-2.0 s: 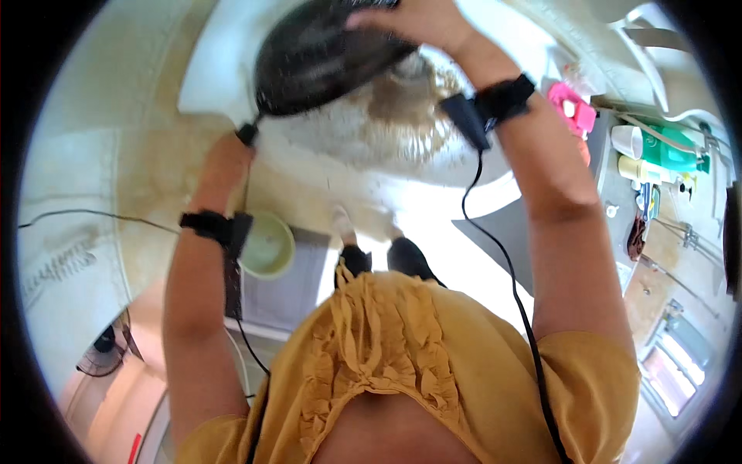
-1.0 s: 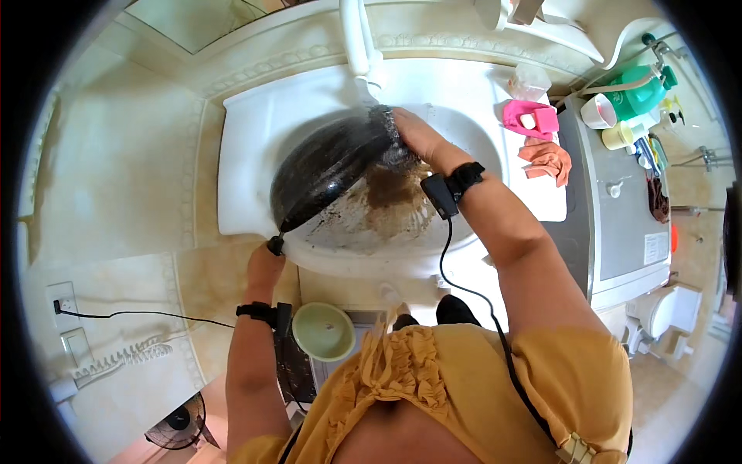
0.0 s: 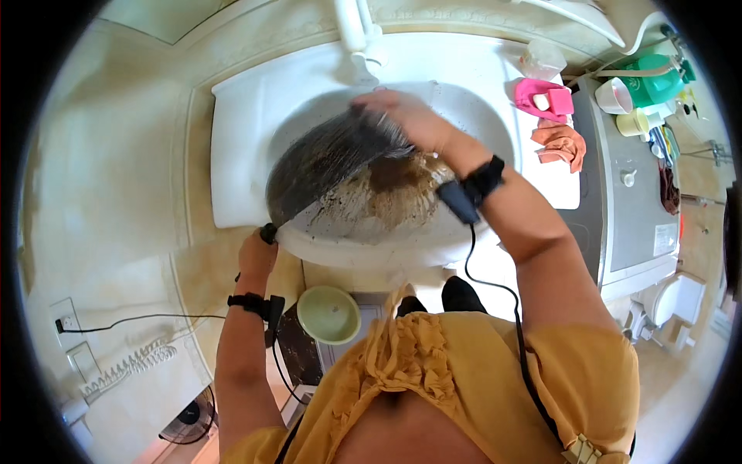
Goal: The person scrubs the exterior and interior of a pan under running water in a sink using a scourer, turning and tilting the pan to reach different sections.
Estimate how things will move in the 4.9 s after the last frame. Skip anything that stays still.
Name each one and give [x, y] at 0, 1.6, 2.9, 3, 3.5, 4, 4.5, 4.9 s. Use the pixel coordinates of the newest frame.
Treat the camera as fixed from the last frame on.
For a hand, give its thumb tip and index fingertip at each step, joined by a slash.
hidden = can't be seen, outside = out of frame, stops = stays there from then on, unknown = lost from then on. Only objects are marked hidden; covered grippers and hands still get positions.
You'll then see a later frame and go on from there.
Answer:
black wok with handle: [325, 162] [309, 155] [319, 164] [320, 164] [312, 175] [294, 182] [336, 182] [326, 176]
steel mesh scourer: [380, 129] [373, 121] [397, 135] [393, 126] [378, 136] [367, 137] [400, 136] [398, 135]
left hand: [273, 242]/[267, 234] [268, 245]/[263, 249] [266, 238]/[259, 234] stops
right hand: [365, 117]/[350, 116] [386, 87]/[377, 86] [402, 107]/[392, 109] [401, 133]/[394, 112] [377, 124]/[367, 110] [367, 134]/[359, 113] [394, 132]/[383, 134] [400, 123]/[391, 125]

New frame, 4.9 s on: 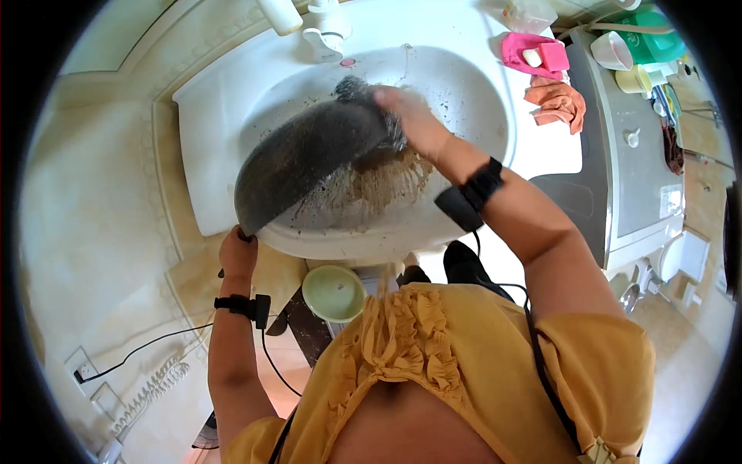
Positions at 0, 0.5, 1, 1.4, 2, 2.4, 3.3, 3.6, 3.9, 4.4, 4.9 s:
black wok with handle: [306, 160] [294, 146] [300, 148] [299, 143] [295, 139] [297, 144] [296, 142] [296, 140] [288, 156] [306, 132] [308, 126]
steel mesh scourer: [374, 109] [362, 110] [381, 112] [385, 118] [382, 109] [385, 123] [374, 113] [366, 102] [346, 141] [366, 91] [399, 102]
right hand: [374, 97]/[366, 98] [364, 75]/[361, 74] [365, 84]/[361, 84] [369, 95]/[365, 94] [359, 76]/[357, 83] [371, 93]/[366, 94] [356, 79]/[350, 79] [349, 83]/[341, 81] [297, 105]/[294, 100] [346, 73]/[336, 70] [386, 75]/[382, 69]

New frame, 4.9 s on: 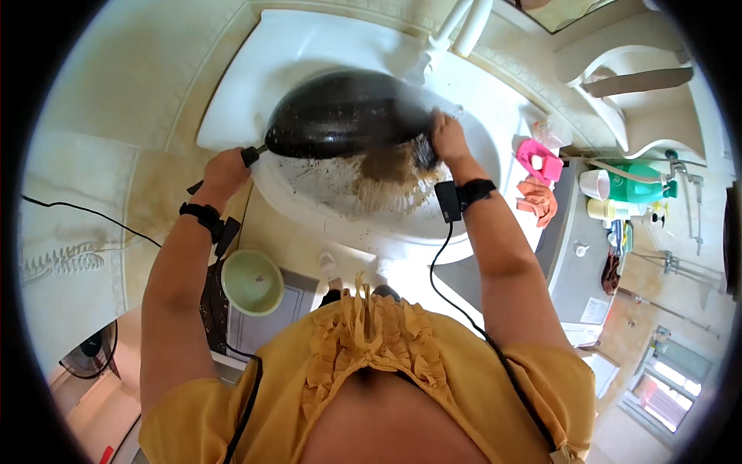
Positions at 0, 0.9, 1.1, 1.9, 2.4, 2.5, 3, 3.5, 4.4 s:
black wok with handle: [345, 115] [340, 117] [347, 128] [369, 181] [372, 184] [372, 175] [405, 150] [397, 161] [360, 159]
steel mesh scourer: [428, 142] [386, 96] [410, 132] [444, 205] [459, 209] [457, 209] [453, 204] [453, 195] [416, 185]
left hand: [244, 167]/[241, 158] [250, 170]/[249, 165] [252, 169]/[251, 167] [262, 201]/[254, 196] [267, 211]/[261, 199] [265, 206]/[258, 194] [275, 186]/[272, 177] [285, 195]/[285, 188] [249, 185]/[250, 180]
right hand: [434, 117]/[432, 111] [360, 79]/[378, 63] [377, 123]/[395, 87] [427, 216]/[432, 158] [452, 195]/[461, 172] [452, 192]/[455, 178] [456, 181]/[443, 170] [454, 165]/[441, 164] [415, 159]/[404, 157]

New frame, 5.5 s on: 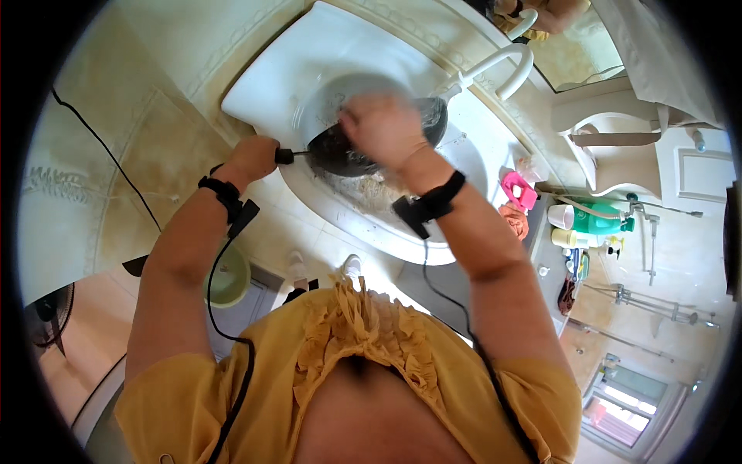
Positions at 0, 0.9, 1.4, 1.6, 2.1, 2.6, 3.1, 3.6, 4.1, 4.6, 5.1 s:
black wok with handle: [377, 139] [375, 121] [368, 122] [368, 120] [369, 110] [369, 123] [357, 126] [363, 116] [365, 119] [368, 122] [391, 127]
steel mesh scourer: [362, 145] [345, 132] [394, 97] [399, 96] [341, 115] [362, 121] [380, 123] [417, 77] [399, 104] [371, 118] [340, 101]
right hand: [342, 119]/[354, 116] [328, 104]/[338, 103] [382, 70]/[383, 68] [390, 67]/[392, 64] [326, 103]/[329, 99] [344, 95]/[345, 86] [366, 87]/[367, 77] [421, 67]/[414, 66] [398, 68]/[396, 72] [362, 91]/[368, 97] [315, 132]/[327, 129]

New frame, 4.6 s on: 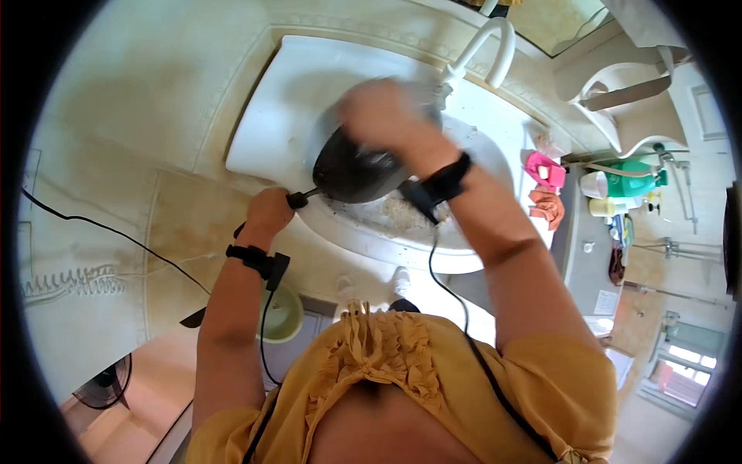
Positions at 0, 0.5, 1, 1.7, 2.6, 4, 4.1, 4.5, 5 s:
black wok with handle: [374, 143] [398, 142] [412, 145] [390, 148] [384, 145] [381, 167] [382, 169] [395, 163] [391, 166]
steel mesh scourer: [371, 143] [336, 135] [342, 141] [377, 117] [362, 171] [347, 181] [350, 179] [358, 181] [352, 201]
left hand: [290, 203]/[285, 203] [290, 197]/[289, 199] [295, 192]/[295, 194] [293, 189]/[295, 189] [303, 183]/[304, 180] [307, 182]/[309, 181] [306, 182]/[308, 181] [298, 186]/[299, 184] [284, 192]/[283, 191]
right hand: [353, 119]/[361, 122] [322, 173]/[333, 166] [327, 179]/[336, 174] [342, 155]/[351, 152] [341, 159]/[343, 156] [340, 161]/[346, 155] [343, 160]/[350, 153] [346, 164]/[349, 156] [362, 170]/[363, 163]

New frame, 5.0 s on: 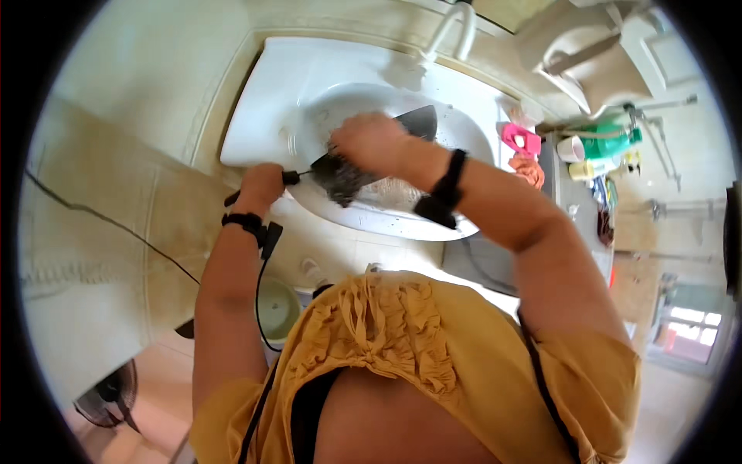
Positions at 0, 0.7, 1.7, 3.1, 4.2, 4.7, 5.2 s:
black wok with handle: [377, 147] [354, 141] [352, 125] [367, 166] [355, 136] [354, 132] [360, 129]
steel mesh scourer: [344, 176] [414, 102] [428, 94] [415, 129] [404, 80] [391, 75] [398, 76]
left hand: [276, 179]/[275, 179] [279, 173]/[271, 174] [275, 179]/[268, 178] [269, 169]/[262, 167] [269, 172]/[260, 171] [270, 171]/[261, 171] [274, 172]/[268, 173]
right hand: [352, 147]/[352, 140] [431, 107]/[427, 94] [409, 108]/[413, 91] [407, 109]/[415, 116] [390, 90]/[390, 80] [368, 95]/[371, 81] [392, 84]/[397, 74]

